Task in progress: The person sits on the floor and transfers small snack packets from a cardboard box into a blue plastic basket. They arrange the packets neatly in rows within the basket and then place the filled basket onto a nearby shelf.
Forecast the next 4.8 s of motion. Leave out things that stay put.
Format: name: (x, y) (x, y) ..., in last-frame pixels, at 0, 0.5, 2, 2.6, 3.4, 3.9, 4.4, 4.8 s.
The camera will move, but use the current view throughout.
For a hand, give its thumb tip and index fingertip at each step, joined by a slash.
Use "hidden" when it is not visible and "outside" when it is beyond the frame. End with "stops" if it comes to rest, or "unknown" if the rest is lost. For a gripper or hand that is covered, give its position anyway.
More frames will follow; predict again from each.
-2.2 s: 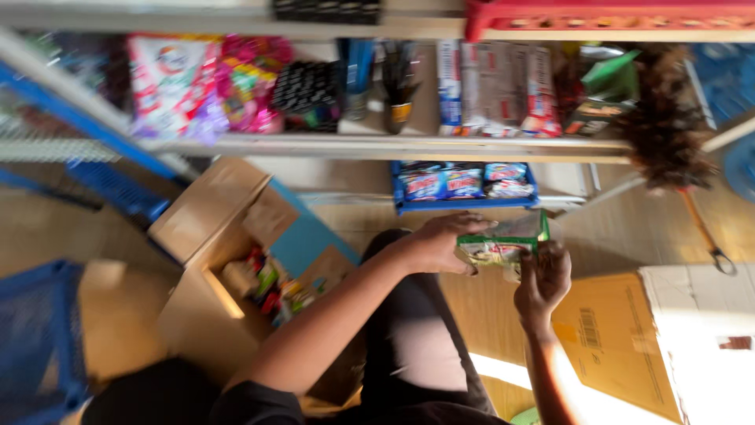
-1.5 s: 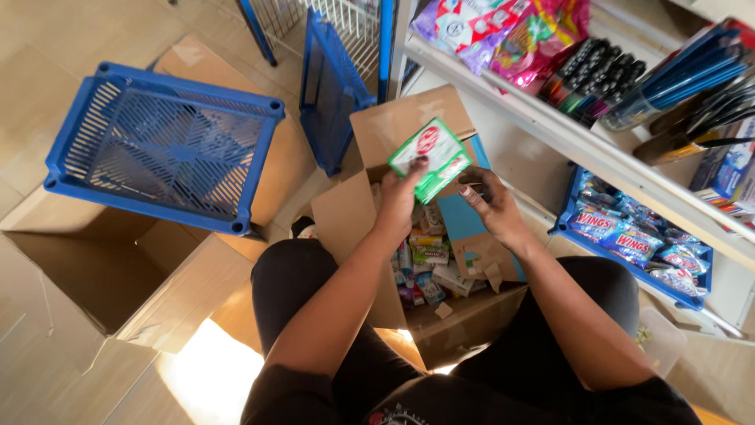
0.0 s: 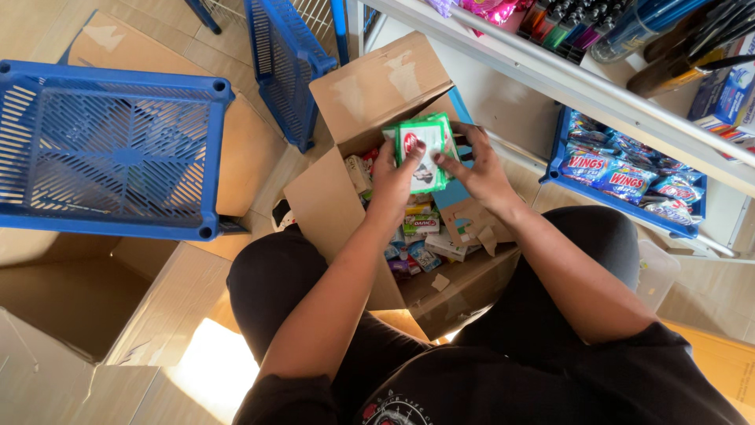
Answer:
stack of green and white sachets: (425, 153) (432, 141) (305, 107) (326, 116) (317, 124) (311, 125) (309, 123) (318, 122)
open cardboard box of packets: (407, 213) (407, 213) (414, 200) (426, 196) (437, 193) (434, 195) (433, 195) (428, 190)
left hand: (419, 145)/(414, 135) (425, 148)/(387, 122) (290, 101)/(285, 90) (313, 108)/(310, 97) (303, 120)/(305, 110) (297, 120)/(295, 108) (296, 116)/(294, 109) (305, 116)/(302, 108)
right hand: (437, 158)/(447, 129) (440, 151)/(435, 132) (454, 196)/(448, 152) (536, 141)/(555, 94) (566, 163)/(576, 132) (510, 187)/(559, 165) (497, 188)/(505, 185) (496, 173)/(516, 170)

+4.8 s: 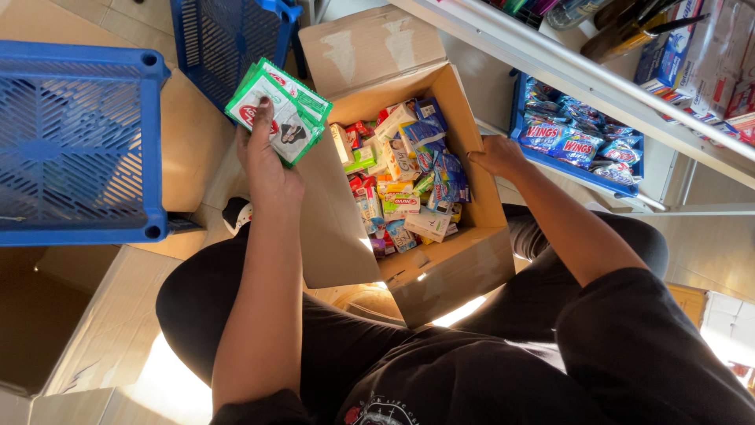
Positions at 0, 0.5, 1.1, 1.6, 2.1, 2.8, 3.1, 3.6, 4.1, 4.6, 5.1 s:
stack of green and white sachets: (280, 111) (301, 110) (314, 108) (368, 100) (382, 115) (405, 123) (393, 127) (397, 131) (400, 129) (413, 141) (422, 120)
blue Wings packets: (448, 179) (439, 166) (422, 141) (553, 126) (621, 168) (568, 158) (567, 160) hidden hidden hidden hidden
left hand: (264, 105)/(259, 95) (285, 101)/(277, 90) (301, 101)/(296, 96) (345, 92)/(339, 77) (351, 108)/(344, 92) (369, 120)/(356, 108) (361, 127)/(348, 113) (388, 121)/(376, 113) (400, 117)/(391, 110) (413, 130)/(403, 122) (405, 132)/(397, 129)
right hand: (469, 156)/(488, 152) (436, 187)/(446, 151) (424, 157)/(424, 124) (563, 130)/(543, 121) (617, 182)/(631, 160) (574, 154)/(578, 143) (585, 161)/(590, 148) (566, 164)/(558, 151) (409, 145)/(409, 118) (419, 155)/(412, 134) (422, 152)/(418, 122)

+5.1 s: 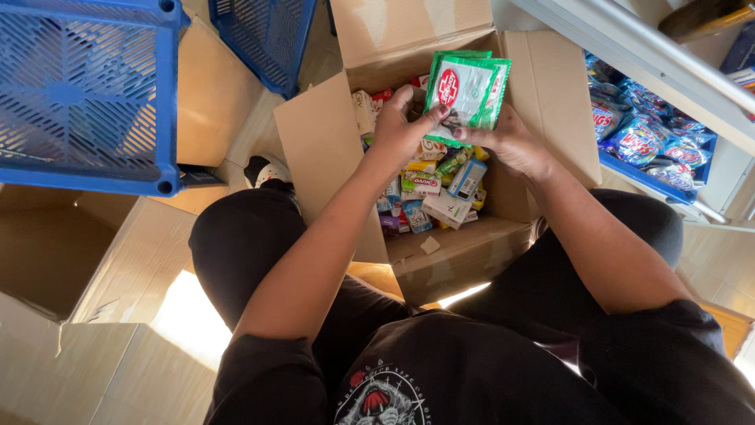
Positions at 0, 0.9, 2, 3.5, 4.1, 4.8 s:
stack of green and white sachets: (466, 97) (211, 36) outside (82, 39) stops
blue plastic basket: (73, 92) (73, 92) (133, 48) (397, 108) (377, 111) (375, 72)
left hand: (445, 109)/(436, 106) (209, 58)/(209, 48) outside (359, 84)/(327, 51) (382, 101)/(359, 73) (388, 139)/(396, 118)
right hand: (460, 133)/(459, 100) (464, 113)/(456, 101) (274, 60)/(274, 68) (517, 100)/(513, 92) (522, 107)/(510, 106) (501, 98)/(495, 107)

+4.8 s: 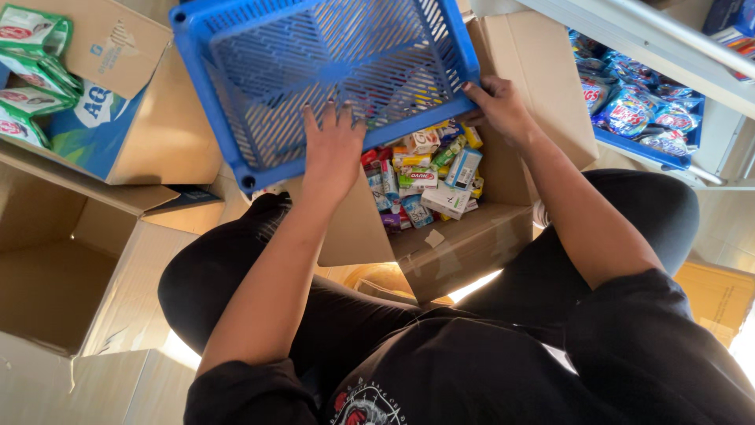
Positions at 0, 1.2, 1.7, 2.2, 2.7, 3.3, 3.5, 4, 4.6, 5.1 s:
blue plastic basket: (333, 73) (340, 80) (345, 83) (337, 88) (334, 89) (315, 61) (315, 69) (311, 80) (306, 67) (306, 67)
green and white soap packet: hidden hidden hidden (409, 175) (409, 175) (409, 175) (409, 175) (397, 183) (387, 103) (315, 120)
light green patterned soap packet: hidden hidden hidden hidden hidden hidden hidden hidden (389, 79) (283, 77)
left hand: (352, 143)/(358, 121) (380, 170)/(370, 156) (390, 155)/(368, 135) (404, 157)/(392, 131) (386, 144)/(373, 124) (360, 131)/(351, 123) (366, 140)/(354, 134) (367, 132)/(343, 124) (408, 110)/(381, 69) (271, 75)/(288, 57)
right hand: (468, 87)/(464, 95) (427, 192)/(419, 185) (473, 176)/(466, 159) (441, 207)/(447, 178) (457, 201)/(441, 190) (449, 148)/(443, 144) (442, 161)/(437, 153) (411, 173)/(409, 164) (397, 148)/(411, 88) (400, 186)/(388, 168)

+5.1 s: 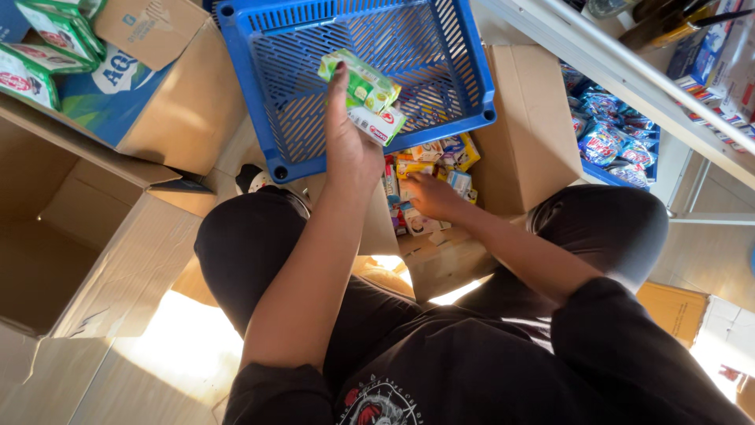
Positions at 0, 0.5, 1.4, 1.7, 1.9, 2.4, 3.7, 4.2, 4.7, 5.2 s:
green and white soap packet: (377, 123) (366, 127) (365, 93) stops
light green patterned soap packet: (360, 80) (342, 75) (378, 69) stops
yellow Nuvo soap packet: (413, 170) (409, 166) (385, 58) (352, 38) stops
orange soap packet: hidden hidden (407, 83) (443, 93) stops
white Giv soap packet: hidden hidden hidden hidden hidden (436, 184) (386, 7) stops
yellow and white soap packet: hidden hidden hidden hidden hidden (447, 180) (417, 116) stops
lime green and orange soap packet: hidden hidden hidden hidden hidden hidden hidden (434, 173) (413, 39) outside
dark green soap packet: hidden hidden hidden hidden hidden hidden hidden (432, 191) (427, 18) (434, 9)
left hand: (345, 77)/(353, 64) (345, 70)/(327, 55) (411, 122)/(387, 95) (414, 144)/(389, 124) (412, 151)/(388, 129) (411, 163)/(388, 145) (386, 172)/(385, 143) (401, 176)/(390, 143) stops
right hand: (412, 199)/(401, 181) (404, 181)/(401, 173) (439, 133)/(431, 129) (437, 179)/(445, 132) (426, 164)/(429, 132) (437, 201)/(442, 173) (410, 151)/(405, 135) (429, 192)/(435, 173) (471, 124)/(461, 121) (443, 170)/(448, 137)

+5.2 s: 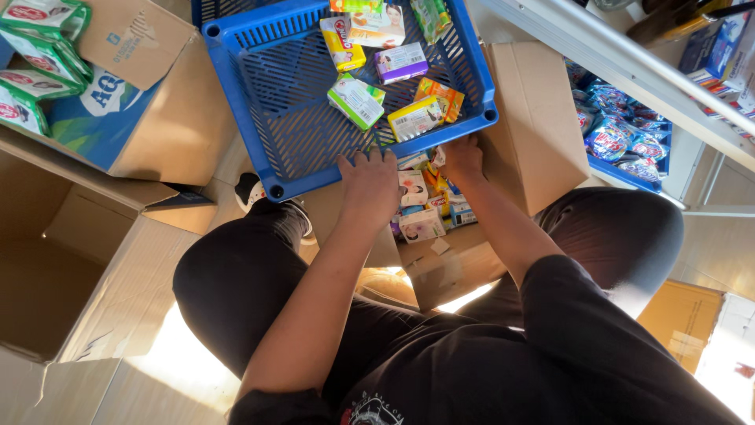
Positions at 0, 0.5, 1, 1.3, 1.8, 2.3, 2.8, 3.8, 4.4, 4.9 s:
blue plastic basket: (352, 85) (347, 86) (353, 87) (346, 93) (346, 91) (351, 85) (348, 83) (343, 83) (347, 84) (336, 89)
white Giv soap packet: (377, 27) (377, 27) (377, 27) (377, 27) (377, 27) (377, 27) (377, 27) (377, 27) (335, 9) (460, 150)
lime green and orange soap packet: (357, 6) (357, 6) (357, 6) (357, 6) (357, 6) (357, 6) (357, 6) outside (302, 123) (302, 123)
yellow Nuvo soap packet: (446, 156) (455, 188) (386, 48) stops
yellow Nuvo soap packet: hidden (470, 184) (427, 52) stops
bunch of blue, red and yellow soap packets: hidden hidden (461, 189) (450, 187) (446, 186) (451, 187) (482, 132) (400, 91) stops
left hand: (403, 191)/(386, 153) (405, 191)/(387, 154) (410, 193)/(389, 158) (411, 190)/(387, 160) (408, 194)/(385, 161) (412, 192)/(388, 156) (414, 190)/(389, 157) (411, 185)/(388, 152) (409, 185)/(391, 150) (419, 188)/(388, 155)
right hand: (443, 172)/(447, 137) (455, 192)/(444, 170) (460, 174)/(459, 160) (444, 207)/(448, 162) (431, 196)/(445, 151) (450, 208)/(440, 174) (497, 139)/(479, 75) (343, 19)/outside (352, 24)/outside (490, 153)/(453, 123)

